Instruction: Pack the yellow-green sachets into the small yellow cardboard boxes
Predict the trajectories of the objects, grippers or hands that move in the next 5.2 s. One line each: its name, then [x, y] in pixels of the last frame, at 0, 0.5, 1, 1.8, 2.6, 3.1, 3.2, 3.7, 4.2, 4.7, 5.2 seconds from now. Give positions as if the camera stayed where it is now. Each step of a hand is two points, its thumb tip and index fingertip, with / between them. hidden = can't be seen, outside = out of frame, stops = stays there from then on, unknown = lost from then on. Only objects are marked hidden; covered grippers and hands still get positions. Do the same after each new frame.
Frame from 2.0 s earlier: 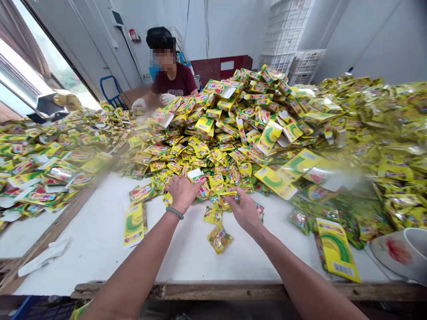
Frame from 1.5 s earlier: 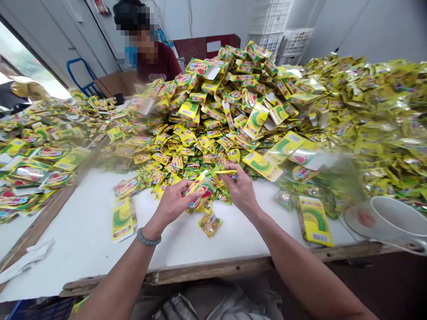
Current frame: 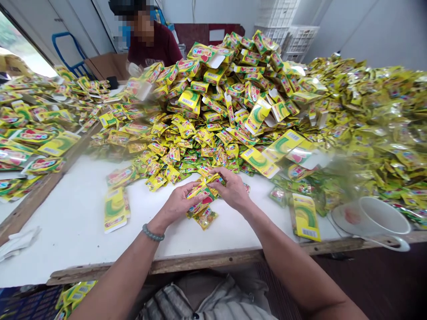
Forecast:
small yellow cardboard box: [202, 196] [196, 198] [197, 197] [201, 199] [196, 195] [196, 197] [195, 198] [194, 199] [197, 200] [197, 200] [196, 184]
bunch of yellow-green sachets: [213, 178] [212, 179] [211, 179] [210, 178] [209, 180] [209, 182] [211, 182] [212, 183] [209, 187] [202, 186] hidden
left hand: [208, 196]/[208, 185] [202, 192]/[203, 182] [202, 191]/[205, 180] [204, 192]/[206, 180] [202, 191]/[202, 177] [202, 194]/[202, 180] [201, 195]/[202, 180] [201, 192]/[202, 180] [204, 196]/[204, 183] [208, 192]/[204, 182] [199, 182]/[192, 168]
right hand: [211, 182]/[209, 175] [209, 184]/[209, 178] [213, 182]/[212, 185] [209, 180]/[215, 180] [209, 184]/[210, 181] [216, 179]/[213, 183] [219, 183]/[216, 187] [215, 181]/[212, 185] [211, 188]/[209, 188] [205, 189]/[201, 177] [205, 181]/[209, 172]

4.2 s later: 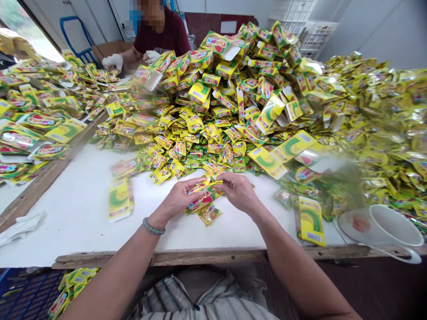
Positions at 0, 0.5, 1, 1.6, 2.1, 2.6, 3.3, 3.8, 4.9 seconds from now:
small yellow cardboard box: [202, 196] [202, 195] [201, 179] [198, 188] [204, 192] [198, 193] [95, 234] hidden hidden
left hand: [209, 192]/[209, 178] [213, 188]/[209, 178] [205, 178]/[198, 163] [204, 180]/[197, 169] [210, 184]/[203, 174] [205, 179]/[200, 171] [144, 207]/[136, 196] [151, 179]/[149, 185] [207, 185]/[204, 181]
right hand: [216, 184]/[214, 184] [210, 185]/[207, 173] [211, 177]/[215, 168] [209, 180]/[205, 178] [212, 180]/[211, 180] [210, 186]/[202, 167] [216, 180]/[218, 187] [204, 197]/[206, 193] unknown

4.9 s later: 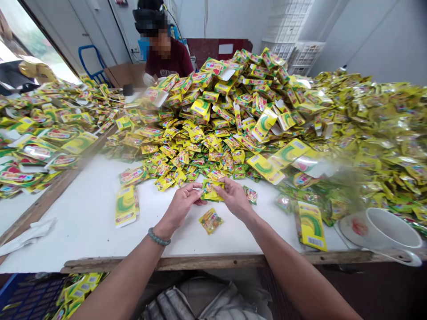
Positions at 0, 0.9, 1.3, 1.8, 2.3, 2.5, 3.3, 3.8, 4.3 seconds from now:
small yellow cardboard box: [266, 169] [248, 164] [221, 178] [209, 195] [211, 200] [209, 199] [207, 184] [206, 196] [206, 198]
bunch of yellow-green sachets: [211, 189] [263, 169] [238, 177] [234, 180] [227, 181] [220, 185] hidden hidden hidden
left hand: [210, 190]/[206, 187] [207, 186]/[198, 175] [206, 190]/[209, 185] [207, 189]/[208, 191] [217, 197]/[216, 190] [216, 193]/[214, 186] [213, 190]/[205, 173] [215, 196]/[210, 180] [214, 194]/[201, 182]

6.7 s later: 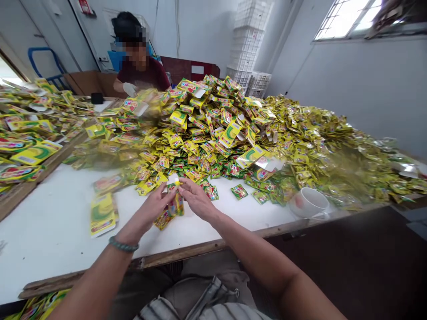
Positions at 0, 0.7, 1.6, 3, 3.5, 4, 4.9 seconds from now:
bunch of yellow-green sachets: hidden [198, 170] [194, 174] [184, 181] [184, 183] hidden hidden
right hand: [178, 186]/[172, 180] [192, 174]/[198, 173] [192, 174]/[193, 167] [184, 182]/[182, 181] [182, 186]/[182, 183] [175, 189]/[178, 188] unknown

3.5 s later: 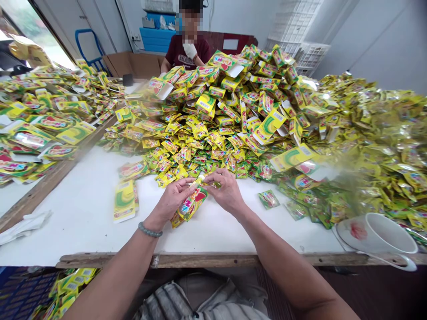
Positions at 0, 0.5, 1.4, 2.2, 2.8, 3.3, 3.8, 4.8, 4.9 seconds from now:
small yellow cardboard box: [191, 201] [193, 202] [193, 195] [194, 200] [176, 200] hidden hidden hidden hidden
bunch of yellow-green sachets: hidden hidden hidden hidden hidden [203, 186] [210, 180] [210, 177] [212, 176]
left hand: [200, 187]/[198, 180] [202, 185]/[199, 178] [199, 183]/[188, 176] [200, 186]/[192, 177] [181, 186]/[174, 177] [119, 219]/[120, 213] [190, 177]/[194, 174] [204, 178]/[202, 173] [203, 176]/[200, 173]
right hand: [203, 184]/[203, 181] [195, 188]/[198, 187] unknown

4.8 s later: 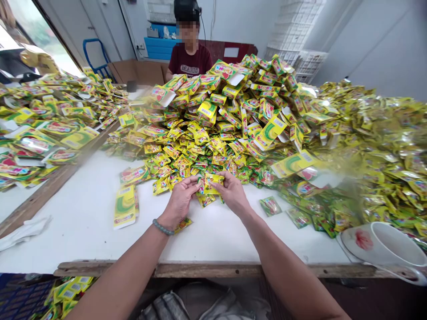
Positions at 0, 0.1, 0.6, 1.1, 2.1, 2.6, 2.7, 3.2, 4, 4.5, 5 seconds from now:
small yellow cardboard box: [134, 175] [134, 175] [134, 175] [134, 175] [174, 162] [190, 180] [186, 178] [190, 184] [198, 192] [202, 197] [198, 194]
bunch of yellow-green sachets: [211, 183] [213, 182] [208, 191] [209, 190] [219, 179] [225, 178] [227, 177] [223, 179] [224, 181] [219, 182] [212, 184]
left hand: [206, 184]/[203, 179] [205, 182]/[201, 178] [203, 183]/[199, 184] [206, 186]/[201, 185] [170, 165]/[154, 152] [186, 179]/[179, 174] [182, 177]/[175, 170] [197, 190]/[192, 180] [199, 193]/[201, 189] [203, 199]/[207, 193] [204, 195]/[203, 186]
right hand: [209, 181]/[215, 178] [211, 180]/[216, 176] [204, 188]/[209, 185] [205, 192]/[207, 190] [214, 178]/[218, 176] unknown

